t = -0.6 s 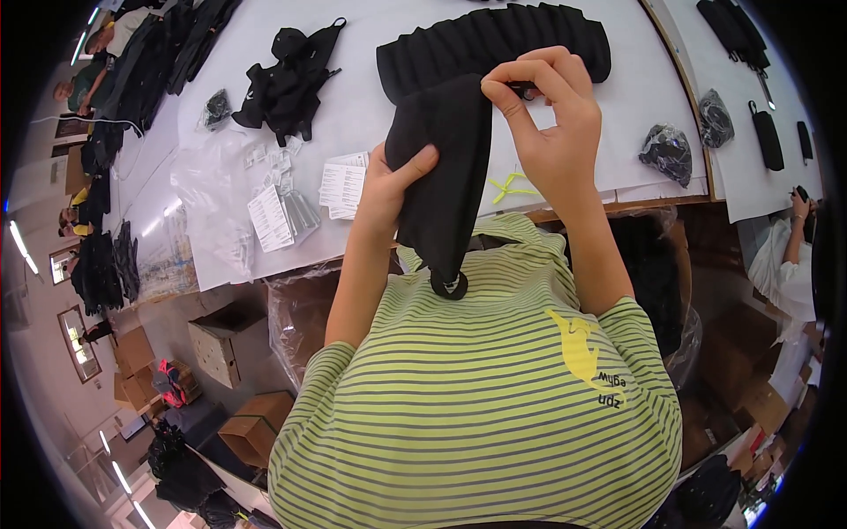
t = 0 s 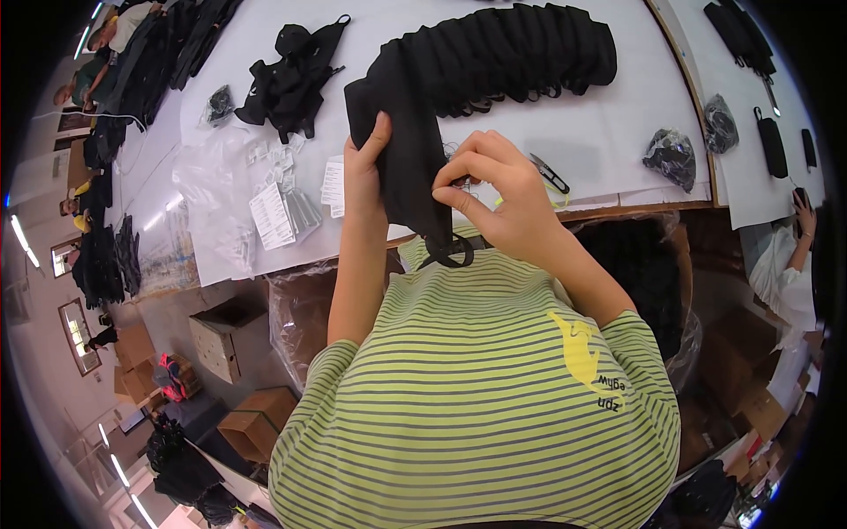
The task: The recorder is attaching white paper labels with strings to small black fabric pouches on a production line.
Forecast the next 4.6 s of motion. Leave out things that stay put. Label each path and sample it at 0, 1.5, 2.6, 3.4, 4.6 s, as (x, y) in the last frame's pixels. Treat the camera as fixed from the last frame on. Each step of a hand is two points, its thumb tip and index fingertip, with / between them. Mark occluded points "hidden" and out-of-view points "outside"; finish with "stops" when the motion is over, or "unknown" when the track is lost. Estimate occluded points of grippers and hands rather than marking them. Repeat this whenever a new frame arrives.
black fabric pouch with logo: (404, 148) (438, 130) (480, 199) (633, 63) (601, 67)
black fabric pouch: (397, 69) (397, 69) (397, 69) (397, 69) (381, 77)
left hand: (379, 112)/(396, 105) (371, 126)/(382, 120) (436, 179)/(448, 178) (380, 110)/(365, 106) (408, 85)/(383, 60)
right hand: (443, 198)/(451, 191) (468, 188)/(459, 145) (513, 183)/(503, 178) (644, 79)/(655, 72) (460, 66)/(463, 37)

